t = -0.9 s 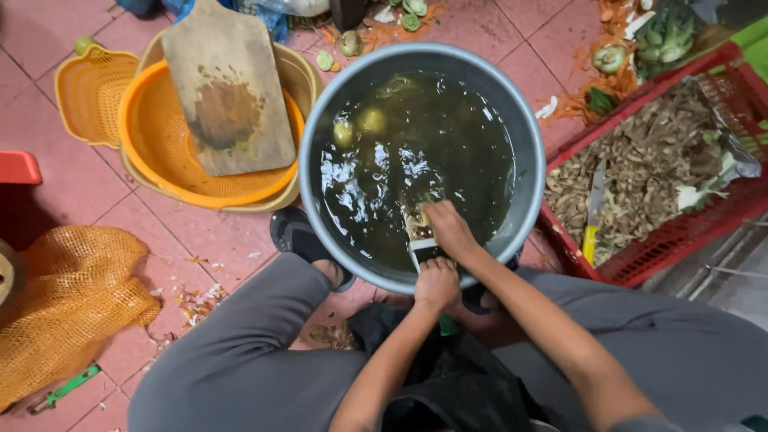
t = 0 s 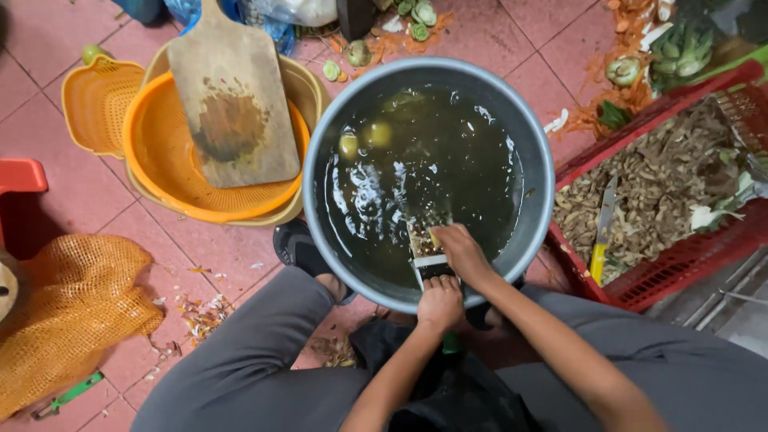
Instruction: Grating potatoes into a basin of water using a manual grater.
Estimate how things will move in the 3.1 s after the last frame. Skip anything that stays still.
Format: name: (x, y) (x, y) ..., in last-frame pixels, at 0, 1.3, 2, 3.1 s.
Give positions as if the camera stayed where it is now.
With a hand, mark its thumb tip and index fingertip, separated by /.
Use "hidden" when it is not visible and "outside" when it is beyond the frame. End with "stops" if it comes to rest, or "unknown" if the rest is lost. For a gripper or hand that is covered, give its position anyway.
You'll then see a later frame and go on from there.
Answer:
right hand: (444, 245)/(434, 231) (439, 181)/(435, 178) (446, 243)/(436, 233) (441, 249)/(431, 241)

